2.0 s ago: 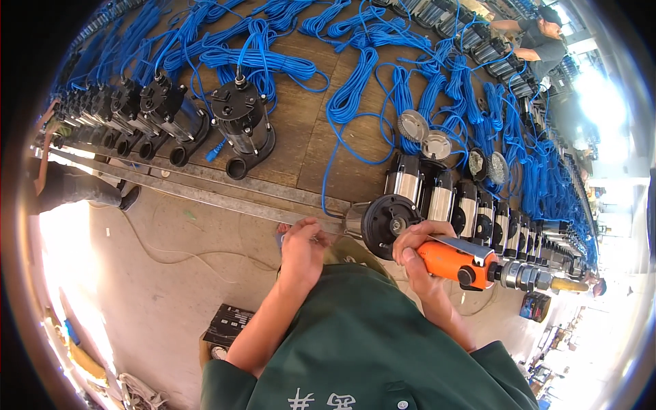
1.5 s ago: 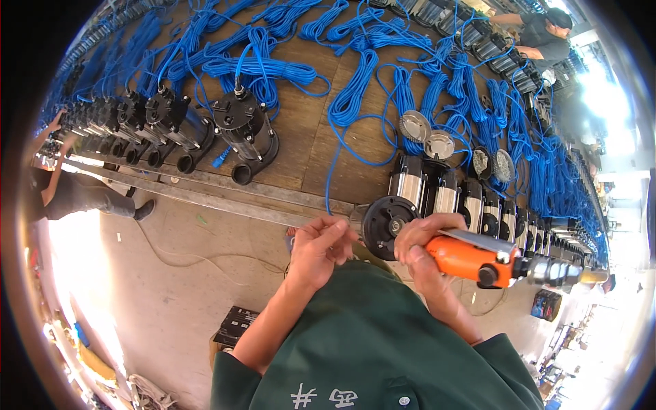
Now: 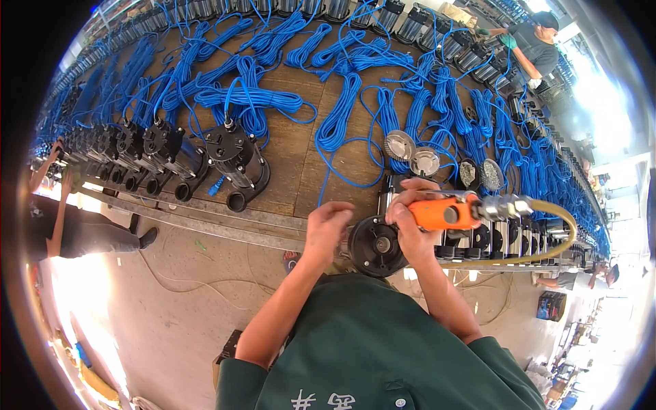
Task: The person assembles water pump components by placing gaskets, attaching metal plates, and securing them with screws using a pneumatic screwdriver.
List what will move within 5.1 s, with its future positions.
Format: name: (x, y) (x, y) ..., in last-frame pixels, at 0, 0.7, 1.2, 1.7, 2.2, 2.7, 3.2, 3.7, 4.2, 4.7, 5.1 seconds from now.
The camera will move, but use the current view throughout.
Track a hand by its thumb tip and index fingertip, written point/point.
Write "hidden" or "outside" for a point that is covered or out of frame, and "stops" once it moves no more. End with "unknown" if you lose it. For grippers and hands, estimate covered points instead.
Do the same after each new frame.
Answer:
orange pneumatic screwdriver: (441, 213) (492, 252) (497, 258) (461, 285) (449, 284) (470, 268) (474, 257) (473, 254) (441, 236) (411, 241) (450, 239)
left hand: (347, 216)/(350, 209) (352, 237)/(358, 237) (379, 258)/(379, 258) (385, 282)/(390, 264) (378, 274)/(368, 261) (323, 241)/(332, 234) (346, 245)/(352, 241) (356, 242)/(362, 243) (361, 250)/(363, 237) (364, 249)/(355, 229) (324, 232)/(330, 221)
right hand: (398, 208)/(406, 195) (448, 243)/(458, 212) (456, 254)/(465, 230) (420, 271)/(432, 258) (406, 269)/(419, 260) (425, 256)/(441, 236) (424, 246)/(438, 224) (425, 241)/(438, 222) (393, 228)/(405, 210) (366, 236)/(374, 226) (398, 232)/(408, 219)

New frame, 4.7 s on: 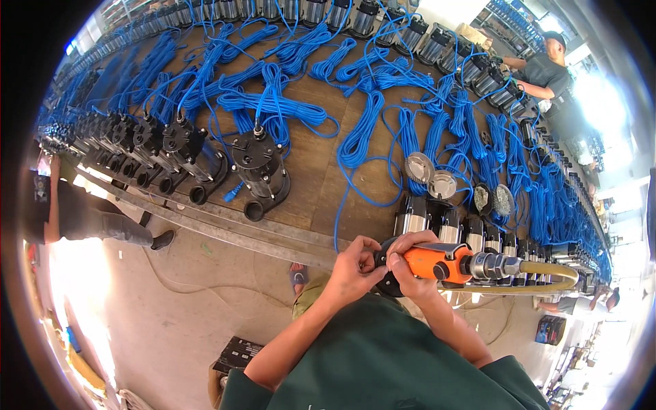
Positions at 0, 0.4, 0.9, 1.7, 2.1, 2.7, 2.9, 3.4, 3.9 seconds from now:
orange pneumatic screwdriver: (436, 262) (474, 262) (512, 279) (522, 288) (488, 286) (471, 278) (472, 284) (465, 366) hidden
left hand: (384, 267)/(376, 248) (346, 249)/(352, 238) (386, 246)/(394, 255) (425, 254)/(424, 269) (422, 293)/(424, 270) (385, 260)/(372, 252) (384, 263)/(372, 256) (357, 269)/(354, 265) (435, 397)/(424, 402)
right hand: (392, 255)/(400, 247) (427, 254)/(437, 241) (477, 266)/(488, 247) (493, 278)/(502, 263) (456, 272)/(468, 260) (439, 265)/(451, 257) (439, 266)/(453, 255) (456, 354)/(464, 345) (439, 409)/(435, 406)

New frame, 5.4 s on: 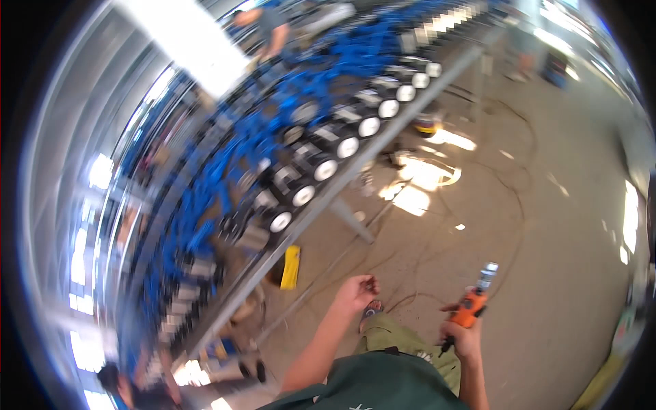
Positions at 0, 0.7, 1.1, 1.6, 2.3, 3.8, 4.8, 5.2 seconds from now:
orange pneumatic screwdriver: (468, 310) (397, 218) (394, 192) (376, 143) (303, 146) (296, 153) (320, 144) (366, 149)
round slotted steel plate: (240, 187) (240, 187) (240, 187) (242, 187) (210, 219) (214, 223) stops
left hand: (364, 279)/(367, 276) (266, 158)/(269, 159) (289, 126)/(294, 126) (242, 197)/(243, 193) (202, 225)/(204, 225) (228, 224)/(208, 217) (234, 162)/(231, 159) (294, 152)/(299, 148)
right hand: (445, 324)/(447, 308) (382, 226)/(386, 221) (377, 201)/(382, 197) (364, 152)/(367, 154) (295, 158)/(298, 158) (290, 168)/(293, 169) (308, 155)/(312, 154) (350, 154)/(357, 154)

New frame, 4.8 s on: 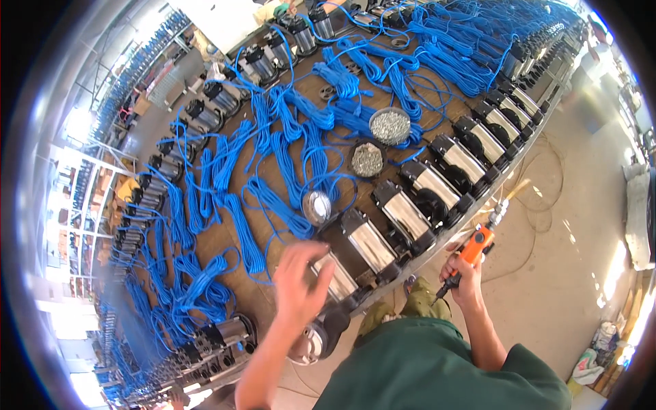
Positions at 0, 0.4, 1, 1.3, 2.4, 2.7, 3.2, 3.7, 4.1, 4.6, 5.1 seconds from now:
orange pneumatic screwdriver: (473, 248) (509, 261) (527, 233) (523, 231) (395, 398) outside (319, 395) (320, 340) (308, 339) (308, 336) (309, 333)
round slotted steel plate: (305, 346) (305, 346) (305, 346) (305, 346) (305, 346) (305, 346) (305, 346) (305, 346) (315, 336) (313, 337) (304, 343)
small silver screw: hidden hidden hidden hidden (297, 329) (270, 354) (291, 342) (300, 335) (285, 348) stops
left hand: (336, 262)/(325, 249) (364, 169)/(370, 161) (345, 156)/(351, 158) (356, 157)/(353, 164) (286, 327)/(295, 329) (261, 354)/(269, 354) (285, 346)/(289, 339) (296, 340)/(295, 331) (306, 349)/(294, 332) (305, 349)/(298, 332) (325, 361)/(273, 331)
right hand: (454, 261)/(451, 250) (493, 263)/(492, 254) (513, 236)/(512, 230) (508, 235)/(507, 228) (357, 383)/(363, 359) (289, 405)/(286, 388) (285, 377)/(286, 360) (297, 337)/(294, 335) (290, 340)/(281, 326) stops

